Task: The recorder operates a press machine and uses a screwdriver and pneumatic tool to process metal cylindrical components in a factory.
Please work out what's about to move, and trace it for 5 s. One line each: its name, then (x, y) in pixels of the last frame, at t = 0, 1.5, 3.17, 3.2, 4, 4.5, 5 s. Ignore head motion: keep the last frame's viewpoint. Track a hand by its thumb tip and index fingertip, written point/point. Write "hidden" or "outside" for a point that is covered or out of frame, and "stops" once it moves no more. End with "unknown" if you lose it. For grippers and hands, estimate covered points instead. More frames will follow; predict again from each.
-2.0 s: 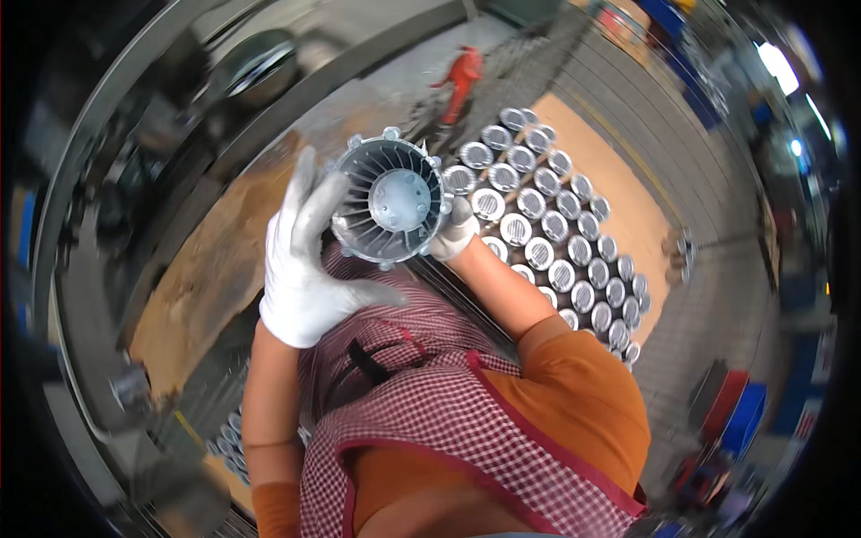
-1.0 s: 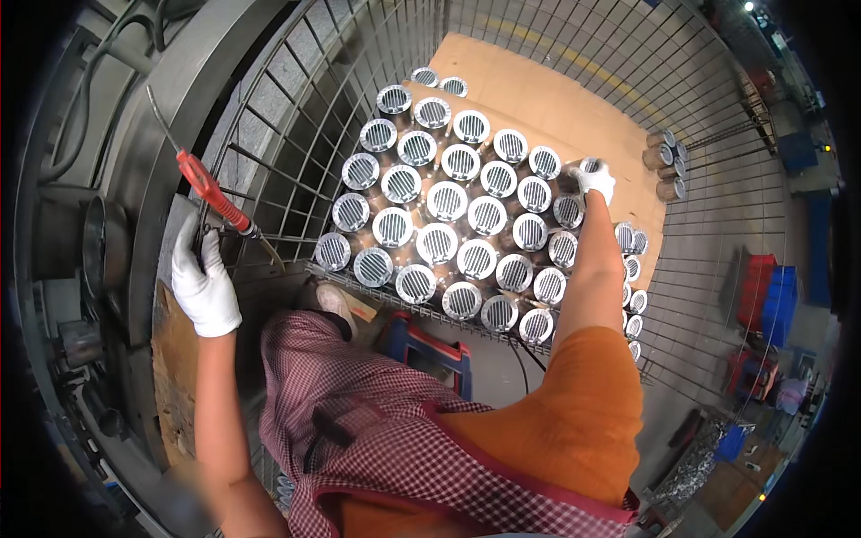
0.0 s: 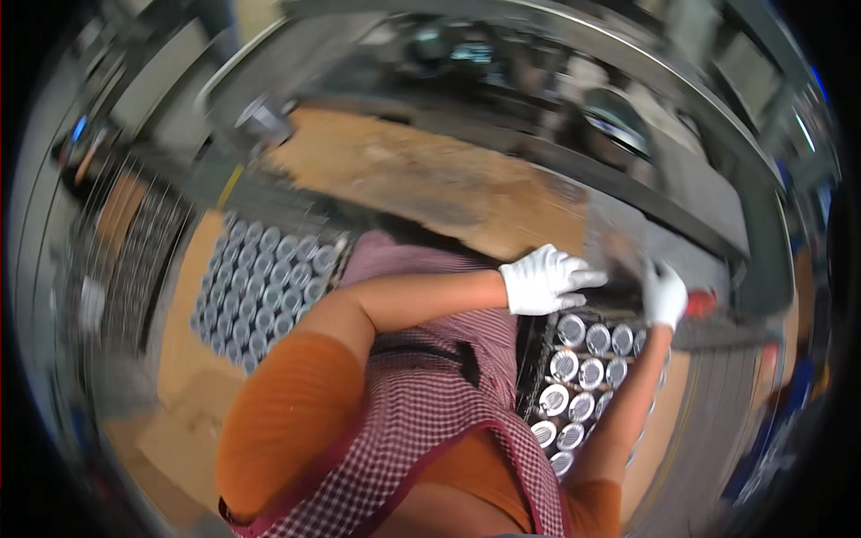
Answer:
left hand: (577, 302)/(596, 278) (334, 316)/(326, 325) (324, 309)/(314, 320) (323, 308)/(313, 317) (334, 286)/(326, 298) (337, 283)/(326, 294) (335, 291)/(327, 305)
right hand: (649, 262)/(657, 264) (699, 252)/(703, 264) stops

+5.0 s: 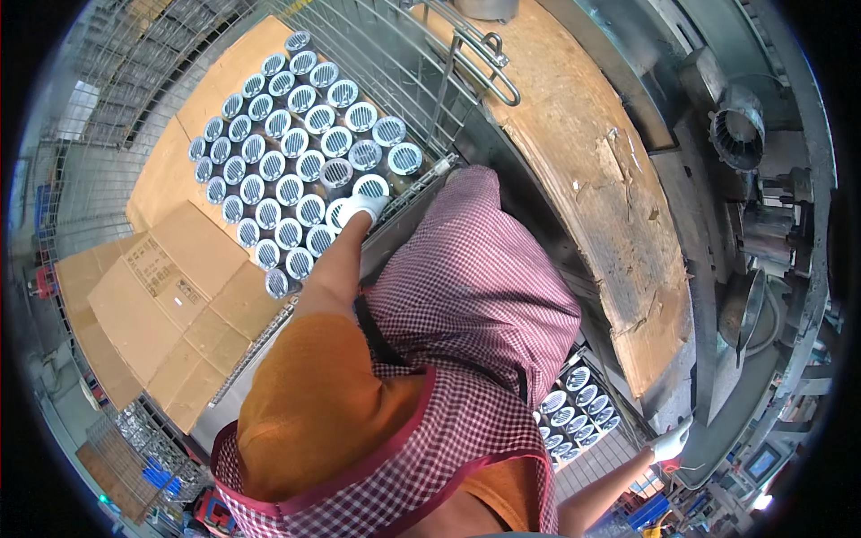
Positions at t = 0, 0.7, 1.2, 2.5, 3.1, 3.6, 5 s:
finned metal cylinder housing: (405, 159) (405, 159) (395, 152) (613, 116) (573, 58) stops
finned metal cylinder housing: (737, 130) (737, 130) (737, 130) (737, 130) (737, 130) (737, 130) (712, 65)
finned metal cylinder housing: (767, 234) (767, 234) (767, 234) (767, 234) (767, 234) (767, 234) (693, 260)
left hand: (390, 199)/(368, 204) (427, 166)/(403, 168) (412, 163)/(389, 168) (632, 106)/(608, 42) (577, 42)/(581, 21) (621, 164)/(628, 129) (714, 115)/(688, 72)
right hand: (692, 416)/(685, 420) (690, 423)/(684, 424) (691, 420)/(682, 423) (686, 405)/(675, 404) (679, 406)/(669, 408) (684, 404)/(670, 401) (699, 261)/(697, 262)

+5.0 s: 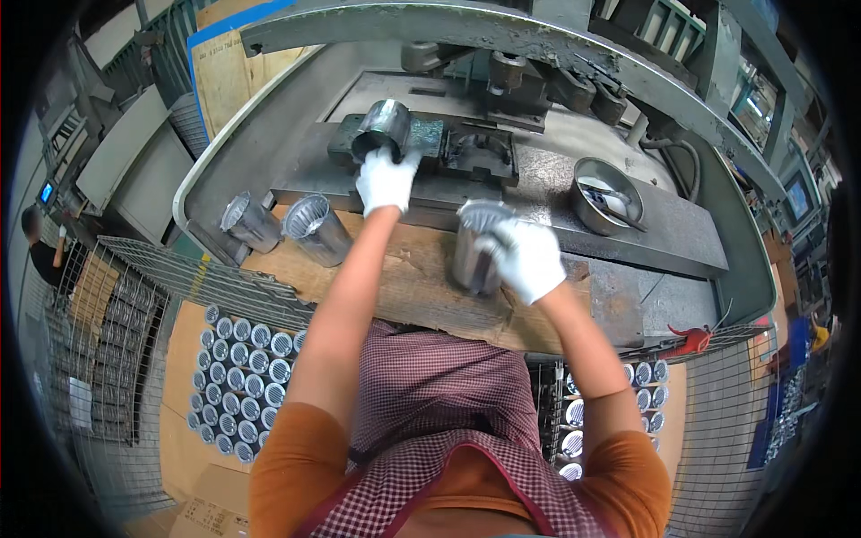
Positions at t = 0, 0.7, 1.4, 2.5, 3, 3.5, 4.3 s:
finned metal cylinder housing: (318, 230) (318, 230) (323, 224) (368, 145) (386, 141) stops
finned metal cylinder housing: (382, 130) (486, 139) (481, 147) stops
finned metal cylinder housing: (480, 246) (473, 269) (473, 269) (473, 269) (504, 257) (553, 286) (531, 300)
red pneumatic air gun: (691, 340) (691, 340) (691, 340) (691, 340) (701, 329) (591, 343) (561, 349)
left hand: (419, 151)/(390, 146) (495, 154)/(486, 135) (299, 197)/(310, 204) (417, 163)/(382, 143) (532, 280)/(519, 230) (557, 316)/(577, 289) (528, 319)/(545, 294)
right hand: (479, 243)/(490, 241) (475, 181)/(498, 177) (511, 194)/(523, 197) (669, 299)/(673, 295) (695, 307)/(707, 304) (571, 345)/(579, 330) (540, 359)/(549, 353)

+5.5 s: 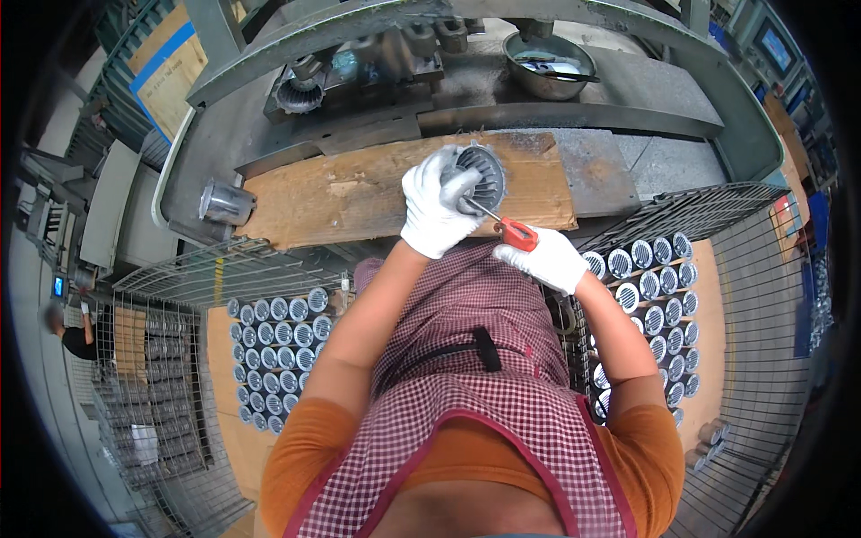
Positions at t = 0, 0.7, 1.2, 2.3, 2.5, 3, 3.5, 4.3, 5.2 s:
finned metal cylinder housing: (472, 182) (424, 158) (424, 158) (424, 158) (422, 158) (492, 196) (648, 250) (696, 421) hidden
red pneumatic air gun: (518, 235) (699, 192) stops
thin dark-handled brush: (562, 75) (562, 75) (567, 67) outside (556, 35) (561, 74) hidden hidden hidden
left hand: (486, 203)/(475, 173) (399, 158)/(375, 135) (372, 160)/(362, 150) (390, 160)/(376, 146) (436, 178)/(411, 157) (485, 238)/(467, 216) (611, 300)/(631, 199) (598, 172)/(579, 155) (648, 217)/(635, 210)
right hand: (496, 256)/(507, 243) (685, 183)/(719, 188) (573, 76)/(576, 73) (556, 2)/(563, 4) (576, 39)/(580, 42) (605, 131)/(625, 109) (690, 295)/(663, 236) (696, 407)/(706, 425) (690, 220)/(711, 208)

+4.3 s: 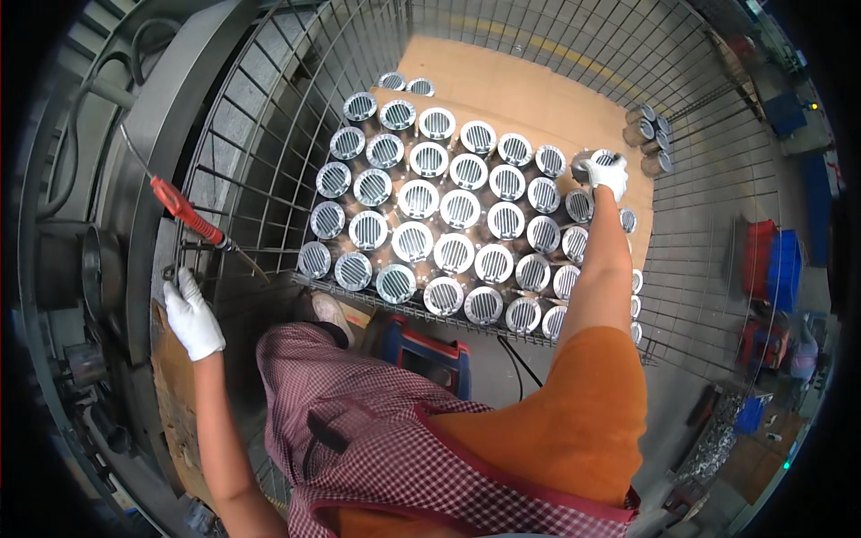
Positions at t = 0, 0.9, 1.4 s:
left hand: (183, 272)/(174, 271) (218, 252)/(222, 245) (250, 449)/(256, 444)
right hand: (585, 162)/(619, 154) (221, 200)/(191, 181) (180, 202)/(191, 181)

